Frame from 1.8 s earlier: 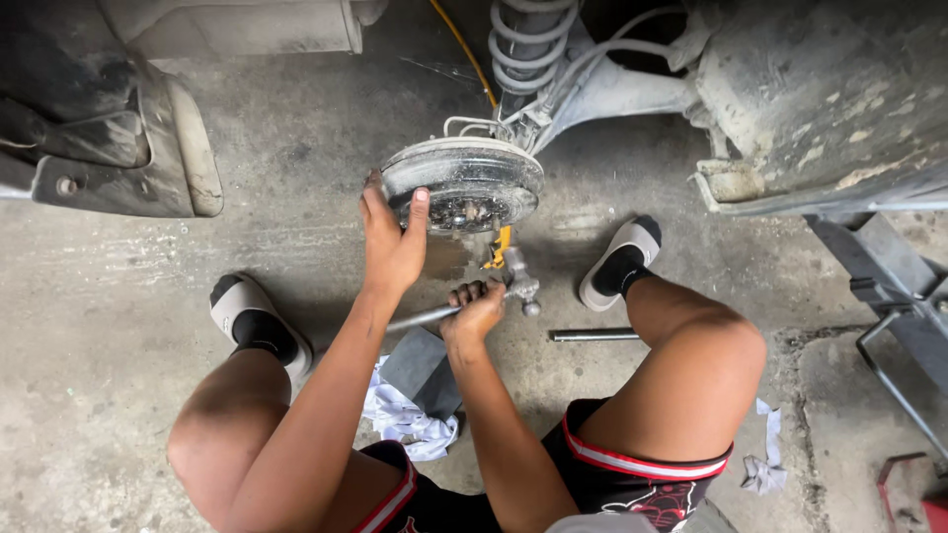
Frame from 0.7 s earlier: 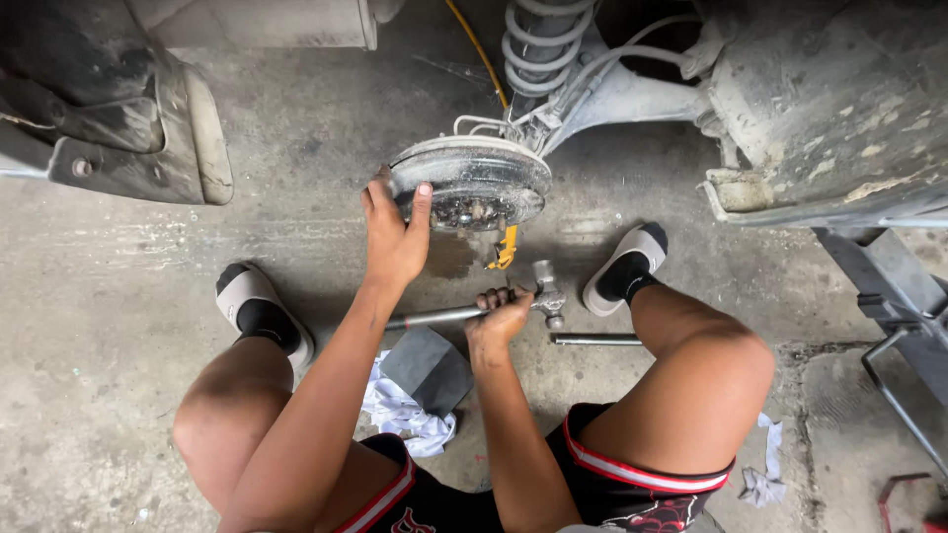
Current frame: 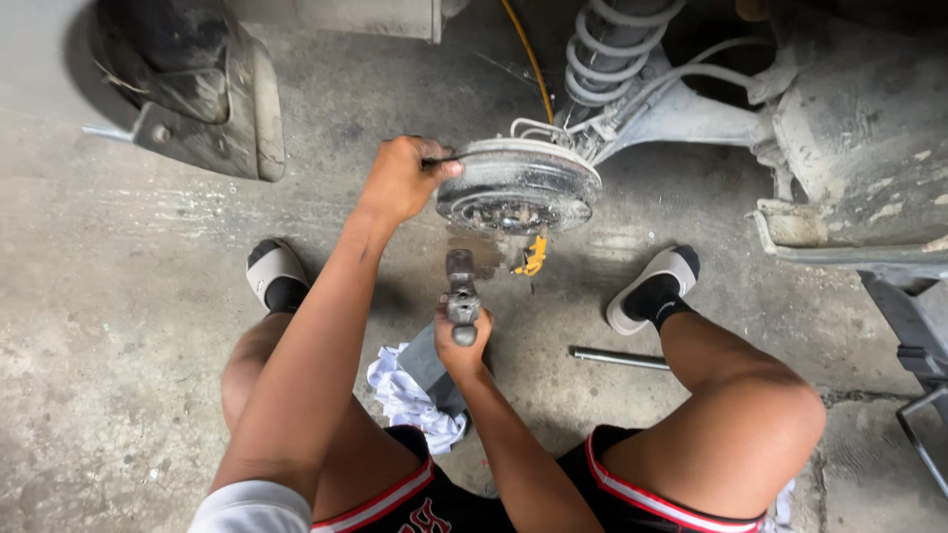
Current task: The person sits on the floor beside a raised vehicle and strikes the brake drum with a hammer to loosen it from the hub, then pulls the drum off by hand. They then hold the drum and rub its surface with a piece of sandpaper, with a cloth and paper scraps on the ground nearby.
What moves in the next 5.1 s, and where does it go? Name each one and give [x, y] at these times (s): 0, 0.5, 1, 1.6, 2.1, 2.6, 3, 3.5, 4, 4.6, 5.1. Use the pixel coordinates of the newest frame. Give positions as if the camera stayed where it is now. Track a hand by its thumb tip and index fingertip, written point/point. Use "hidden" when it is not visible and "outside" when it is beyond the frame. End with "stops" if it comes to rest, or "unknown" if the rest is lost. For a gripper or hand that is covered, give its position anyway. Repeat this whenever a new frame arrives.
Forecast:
ball-peen hammer: [462, 308] [458, 281] [525, 287] [574, 299] [581, 302] [613, 294] [616, 270] [577, 280] [518, 286] [505, 298] [570, 279]
left hand: [458, 171]/[448, 158] [462, 162]/[448, 154] [469, 154]/[457, 159] [464, 156]/[445, 184] [456, 158]/[444, 179] [422, 197]/[470, 213] [422, 208]/[475, 215] [428, 189]/[466, 193] [421, 187]/[448, 190] [423, 159]/[423, 169] [435, 159]/[440, 184]
right hand: [446, 293]/[453, 298] [440, 271]/[442, 272] [486, 296]/[490, 277] [546, 293]/[545, 280] [559, 308]/[560, 291] [590, 294]/[594, 269] [590, 279]/[592, 256] [555, 277]/[560, 251] [487, 273]/[489, 245] [489, 287]/[494, 267] [536, 292]/[533, 274]

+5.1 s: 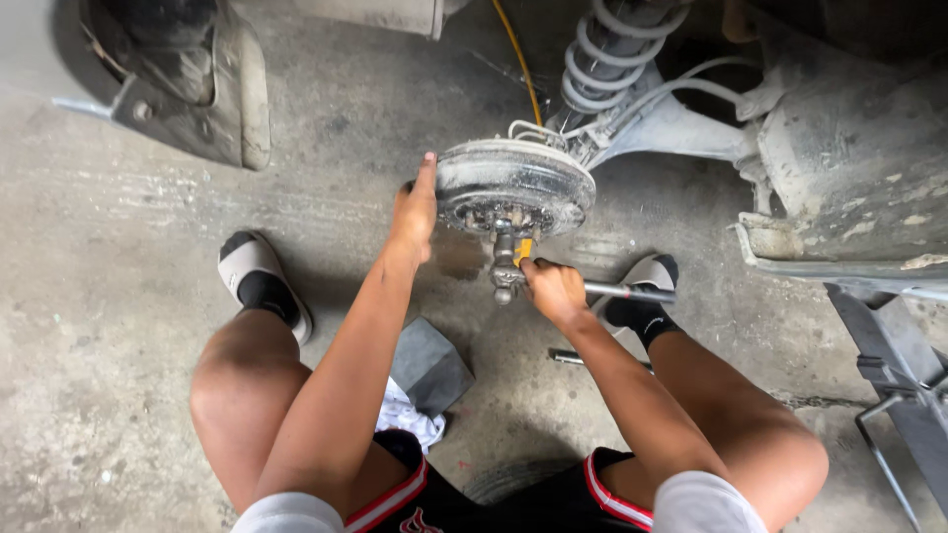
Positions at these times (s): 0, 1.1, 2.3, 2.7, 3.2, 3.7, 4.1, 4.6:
ball-peen hammer: [557, 283] [571, 310] [540, 263] [571, 299] [525, 379] [500, 379] stops
round metal brake drum: [514, 191] [501, 195] [503, 191] [503, 191] [491, 196] [497, 195] stops
left hand: [426, 156]/[428, 182] [415, 160]/[436, 188] [416, 158]/[446, 177] [411, 164]/[451, 172] [399, 189]/[446, 193] stops
right hand: [520, 295]/[518, 277] [552, 286]/[552, 288] [529, 266]/[536, 254] [552, 284]/[559, 278] [515, 336]/[527, 334] [592, 210]/[576, 219] [585, 227]/[576, 238] [588, 224]/[580, 235]

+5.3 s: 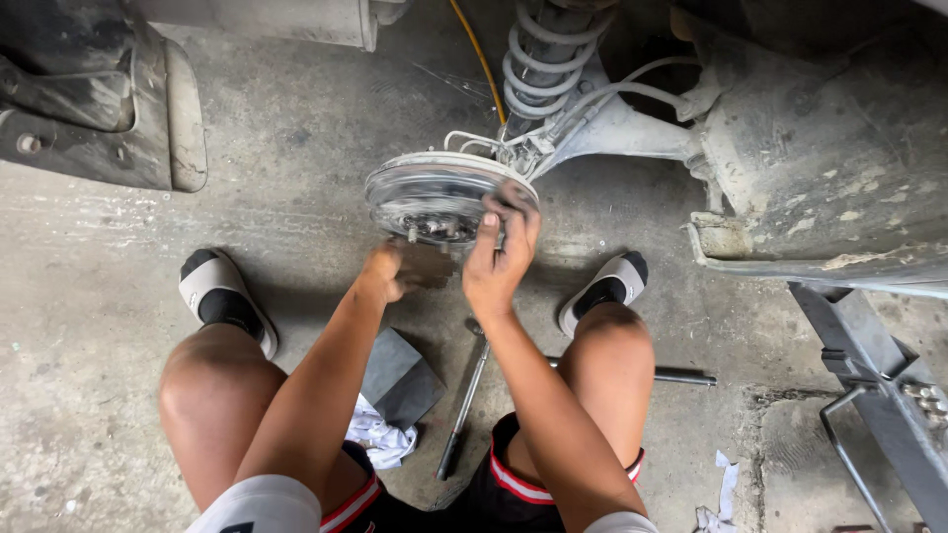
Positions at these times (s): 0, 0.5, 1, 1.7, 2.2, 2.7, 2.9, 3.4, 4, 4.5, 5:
left hand: [382, 216]/[404, 224] [374, 182]/[387, 189] [374, 181]/[370, 196] [374, 181]/[365, 184] [372, 220]/[411, 207] [384, 212]/[431, 179] [385, 213]/[430, 183] [376, 210]/[412, 201] [385, 184]/[392, 210] [392, 179]/[394, 202] [394, 177]/[380, 200]
right hand: [503, 221]/[506, 211] [544, 216]/[516, 205] [546, 220]/[540, 212] [547, 217]/[546, 207] [478, 183]/[493, 177] [470, 181]/[486, 164] [468, 183]/[487, 161] [539, 205]/[553, 200] [545, 211]/[490, 181] [540, 215]/[487, 179] [536, 226]/[485, 193]

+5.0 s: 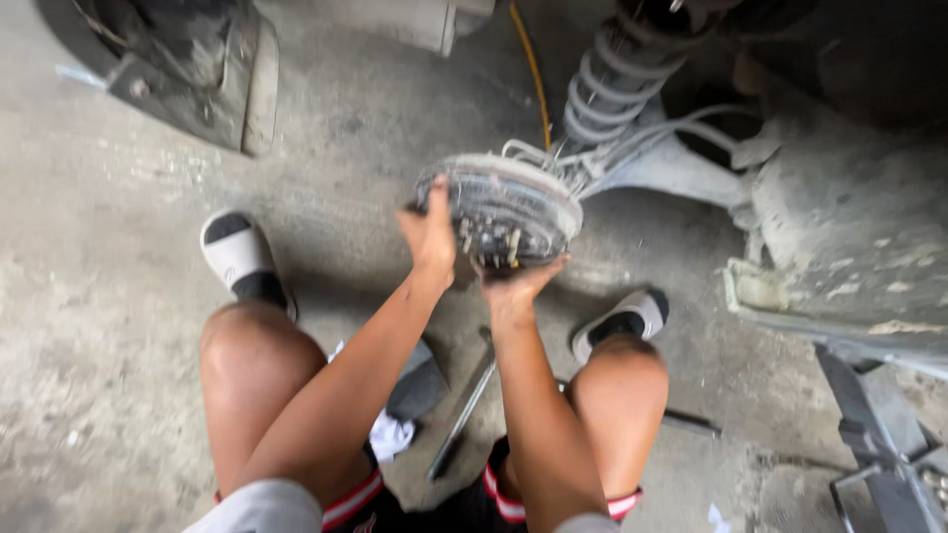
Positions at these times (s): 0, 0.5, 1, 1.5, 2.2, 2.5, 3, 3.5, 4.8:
ball-peen hammer: [471, 397] [471, 397] [478, 397] [582, 348] [545, 304] [541, 360] [625, 318] [620, 331] [561, 307]
round metal brake drum: [495, 215] [496, 213] [507, 213] [511, 210] [516, 209] [515, 211] [513, 215] stops
left hand: [444, 179]/[423, 199] [467, 182]/[418, 194] [485, 203]/[477, 158] [490, 189]/[466, 153] [462, 154]/[452, 188] [497, 187]/[476, 148] [488, 213]/[494, 156] [490, 212]/[495, 153] [479, 216]/[482, 153]
right hand: [571, 249]/[526, 209] [532, 260]/[504, 239] [494, 354]/[492, 364] [572, 320]/[575, 319] [503, 301]/[539, 280] [501, 374]/[527, 346] [547, 326]/[576, 309] [536, 314]/[570, 305] [524, 325]/[531, 309]

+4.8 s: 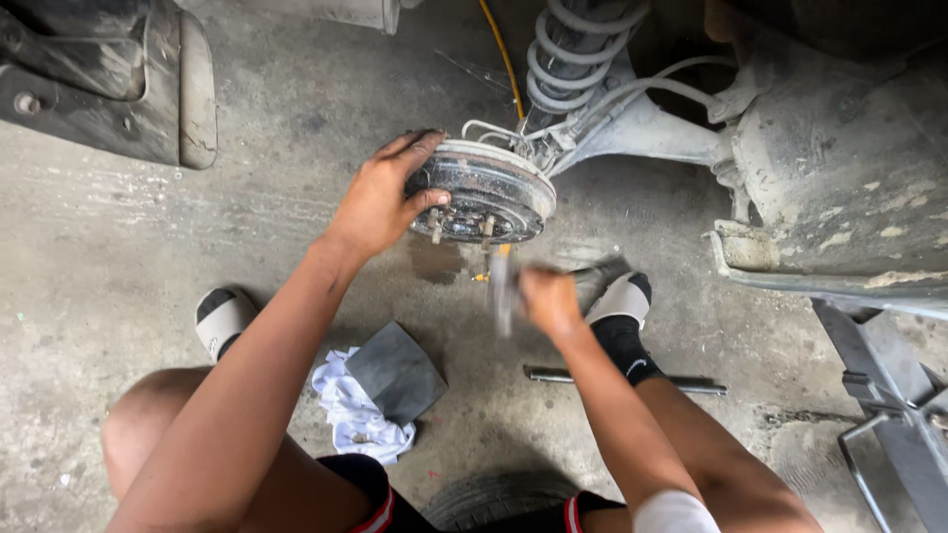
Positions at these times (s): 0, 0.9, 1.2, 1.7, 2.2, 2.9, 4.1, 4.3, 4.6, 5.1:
ball-peen hammer: [545, 287] [511, 280] [513, 288] [432, 321] [439, 275] [479, 322] [501, 323] [509, 280] [514, 283] [496, 289]
left hand: [447, 202]/[440, 133] [450, 197]/[448, 132] [451, 198]/[449, 132] [456, 181]/[453, 129] [440, 144]/[454, 130] [438, 135]/[454, 137] [469, 193]/[457, 137] stops
right hand: [513, 310]/[519, 293] [476, 308]/[477, 290] [480, 301]/[477, 287] [416, 322]/[415, 309] [417, 282]/[416, 270] [463, 291]/[461, 288] [489, 286]/[485, 294] [490, 283]/[492, 286] [494, 282]/[499, 283] [462, 309]/[467, 290]

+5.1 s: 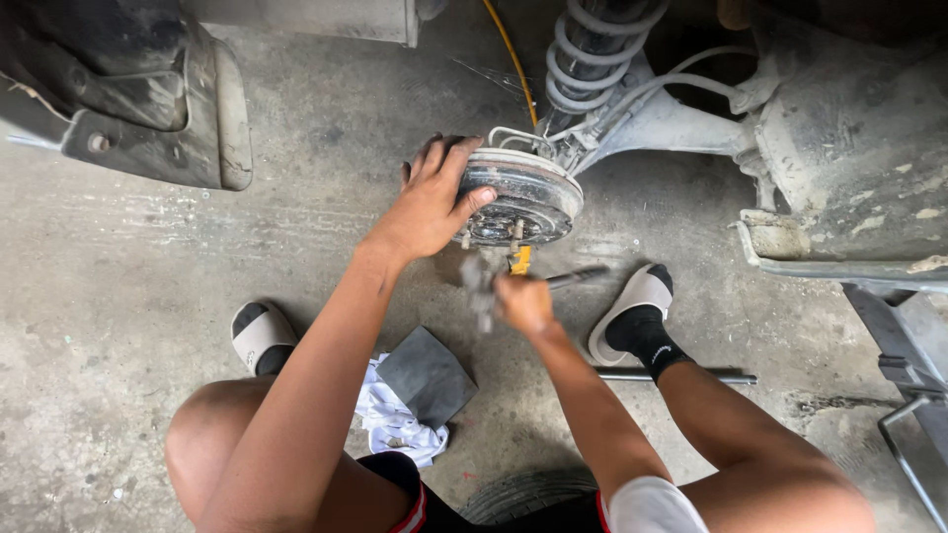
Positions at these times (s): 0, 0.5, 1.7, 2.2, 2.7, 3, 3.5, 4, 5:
ball-peen hammer: [518, 287] [498, 318] [511, 360] [507, 391] stops
round metal brake drum: [510, 201] [507, 200] [502, 197] [496, 200] [498, 197] [494, 198] [493, 204] [498, 203] [483, 334]
left hand: [492, 196]/[477, 142] [475, 171]/[482, 130] [401, 173]/[420, 180] [422, 222]/[452, 200] [422, 219]/[452, 193] [436, 220]/[469, 198] [398, 196]/[425, 187] [399, 183]/[407, 185] [391, 318]/[414, 296]
right hand: [487, 309]/[491, 290] [482, 316]/[484, 293] [500, 337]/[510, 334] [546, 212]/[551, 181] [539, 202]/[541, 191] [520, 203]/[519, 188] [547, 210]/[579, 174] [595, 193]/[589, 196] [605, 279]/[578, 278]

